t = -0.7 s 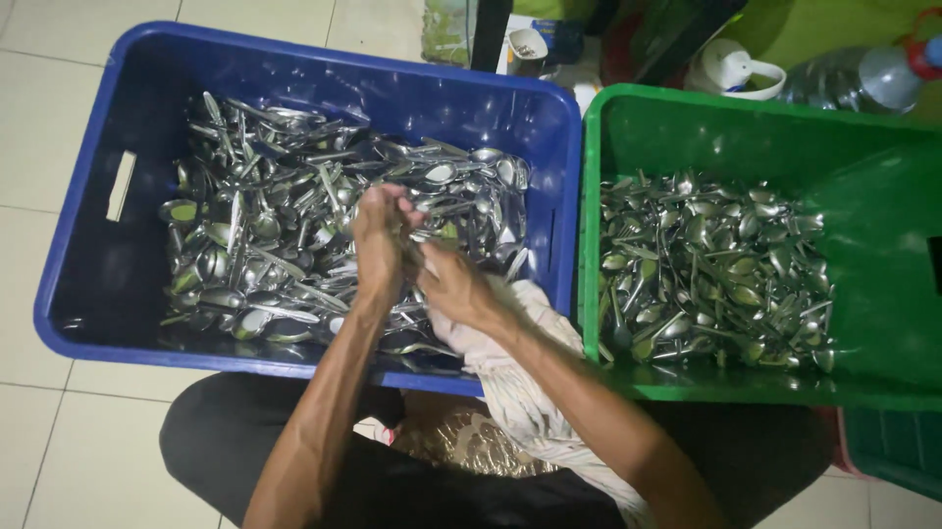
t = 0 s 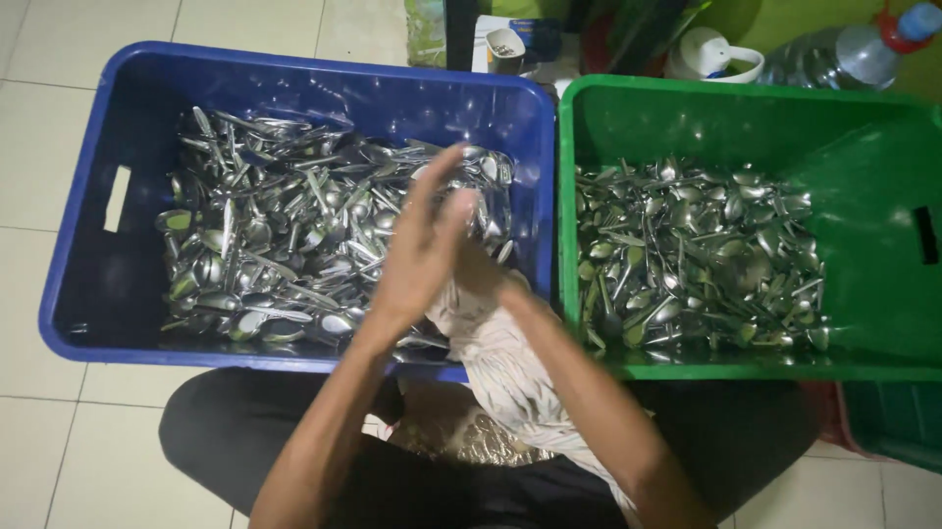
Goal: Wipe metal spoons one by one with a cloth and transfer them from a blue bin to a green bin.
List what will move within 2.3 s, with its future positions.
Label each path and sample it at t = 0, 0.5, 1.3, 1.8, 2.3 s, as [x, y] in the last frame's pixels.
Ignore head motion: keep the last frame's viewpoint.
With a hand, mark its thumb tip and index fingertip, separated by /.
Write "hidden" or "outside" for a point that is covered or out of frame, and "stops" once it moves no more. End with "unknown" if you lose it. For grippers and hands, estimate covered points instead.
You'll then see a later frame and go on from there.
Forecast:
white striped cloth: [503, 360] [498, 321] [520, 412] [627, 409] [571, 439]
left hand: [471, 199]/[458, 144] [431, 253]/[457, 231] [401, 331]/[442, 316] [577, 457]/[536, 327] [608, 494]/[638, 428]
right hand: [429, 248]/[418, 230] [486, 253]/[481, 215] [622, 337]/[578, 294] [717, 435]/[699, 376] [566, 264]/[557, 211]

